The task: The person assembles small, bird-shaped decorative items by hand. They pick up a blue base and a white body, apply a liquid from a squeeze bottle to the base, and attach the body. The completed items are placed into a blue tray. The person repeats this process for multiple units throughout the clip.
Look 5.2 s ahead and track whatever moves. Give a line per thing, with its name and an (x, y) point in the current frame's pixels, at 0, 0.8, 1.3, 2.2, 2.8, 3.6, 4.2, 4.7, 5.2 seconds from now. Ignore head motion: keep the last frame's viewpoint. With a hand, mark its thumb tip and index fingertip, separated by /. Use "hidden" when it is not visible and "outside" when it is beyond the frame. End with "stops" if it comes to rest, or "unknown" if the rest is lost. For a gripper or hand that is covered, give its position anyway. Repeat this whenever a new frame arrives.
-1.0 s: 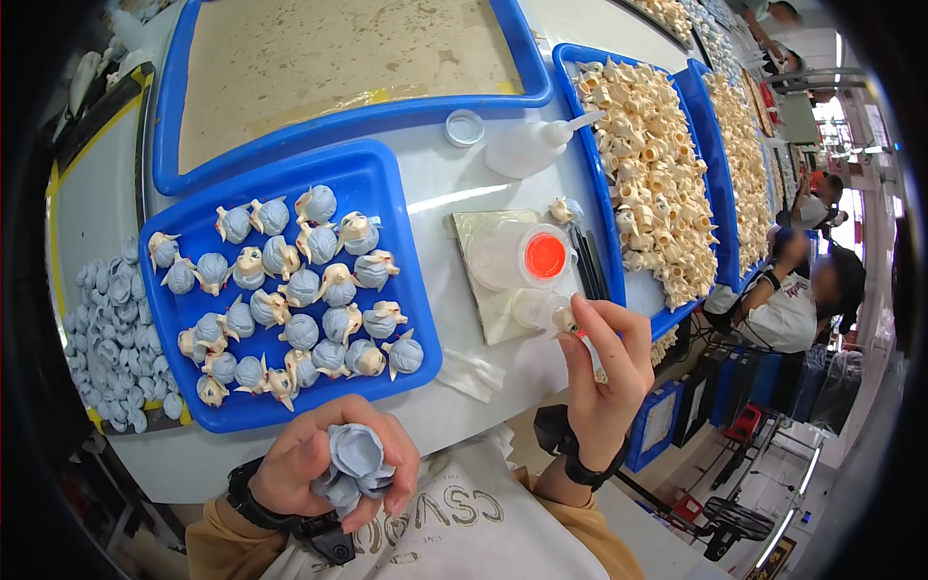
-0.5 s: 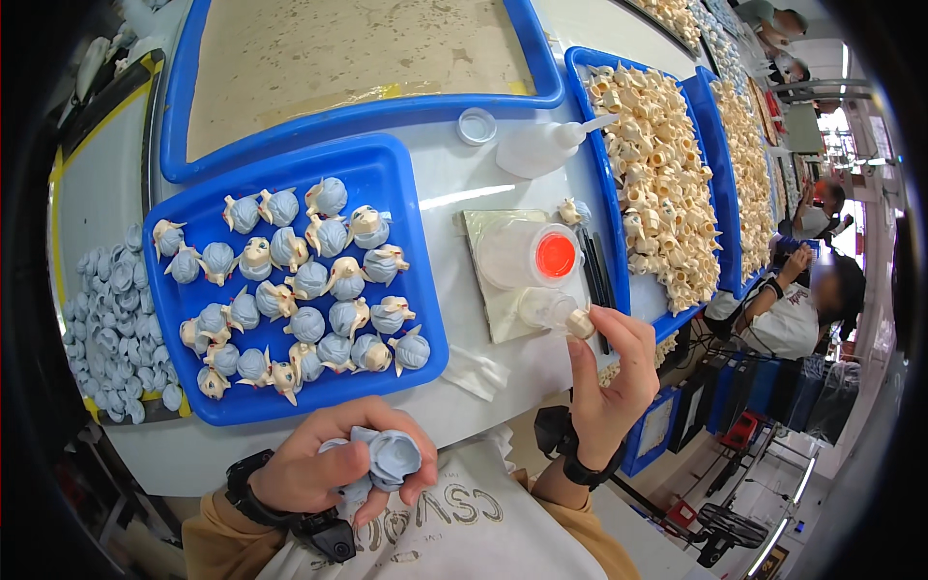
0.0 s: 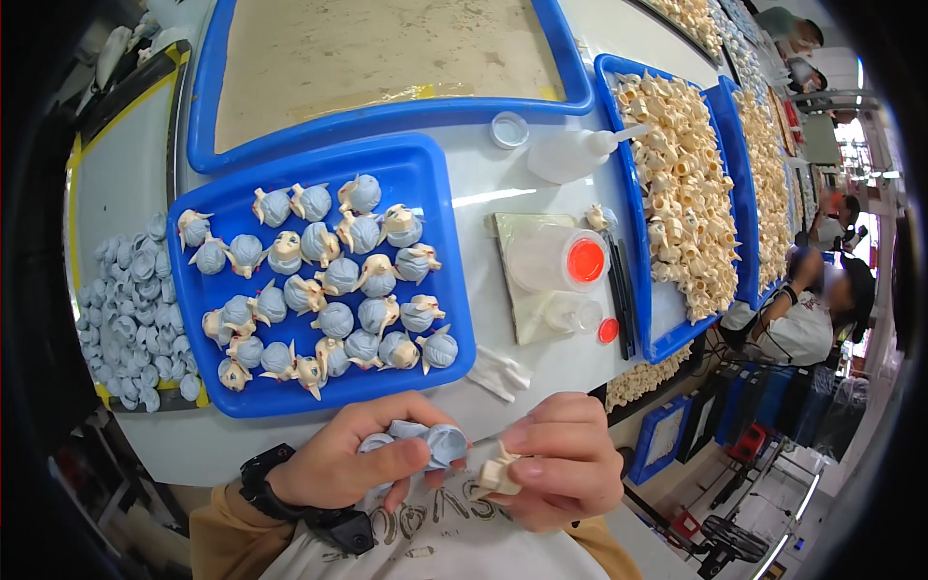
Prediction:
bunch of light blue plastic shells: (392, 442) (405, 475) (394, 553) (364, 456) (369, 439) (361, 439) (360, 428) (359, 433) (366, 429)
cream figurine piece: (497, 473) (463, 477) (452, 391) (438, 345) stops
light blue plastic shell: (445, 444) (444, 466) (443, 379) hidden hidden hidden hidden hidden hidden
cream figurine piece: hidden hidden hidden hidden (682, 301) (609, 331) (594, 325) (596, 329) (604, 353)
light blue plastic shell: hidden hidden hidden (400, 458) (411, 443) (409, 441) (407, 426) (400, 423) (415, 432)
left hand: (424, 442)/(453, 439) (454, 449)/(476, 466) outside/(455, 576) (348, 424)/(421, 434) (407, 452)/(426, 421) (380, 443)/(412, 417) (377, 432)/(414, 398) (371, 417)/(399, 392) (391, 433)/(419, 406)
right hand: (481, 475)/(511, 463) (455, 477)/(471, 438) (452, 395)/(466, 366) (683, 340)/(695, 322) (679, 309)/(690, 294) (610, 350)/(618, 317) (600, 345)/(603, 310) (597, 350)/(610, 316) (589, 382)/(612, 350)

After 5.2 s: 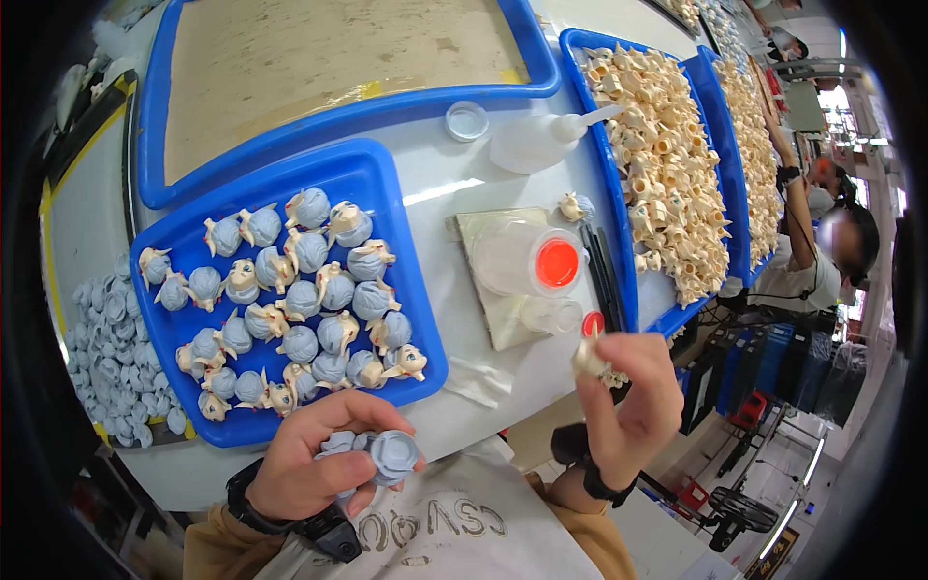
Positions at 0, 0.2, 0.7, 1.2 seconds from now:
bunch of light blue plastic shells: (345, 452) (360, 447) (367, 456) (367, 463)
cream figurine piece: (590, 357) (499, 474) (438, 470) hidden
light blue plastic shell: (394, 452) (415, 458) (421, 475) (425, 485)
left hand: (369, 457)/(398, 424) (390, 468)/(410, 435) (409, 482)/(415, 442) (410, 496)/(407, 434)
right hand: (575, 386)/(597, 354) (496, 472)/(507, 455) (450, 484)/(442, 461) (408, 492)/(419, 451)

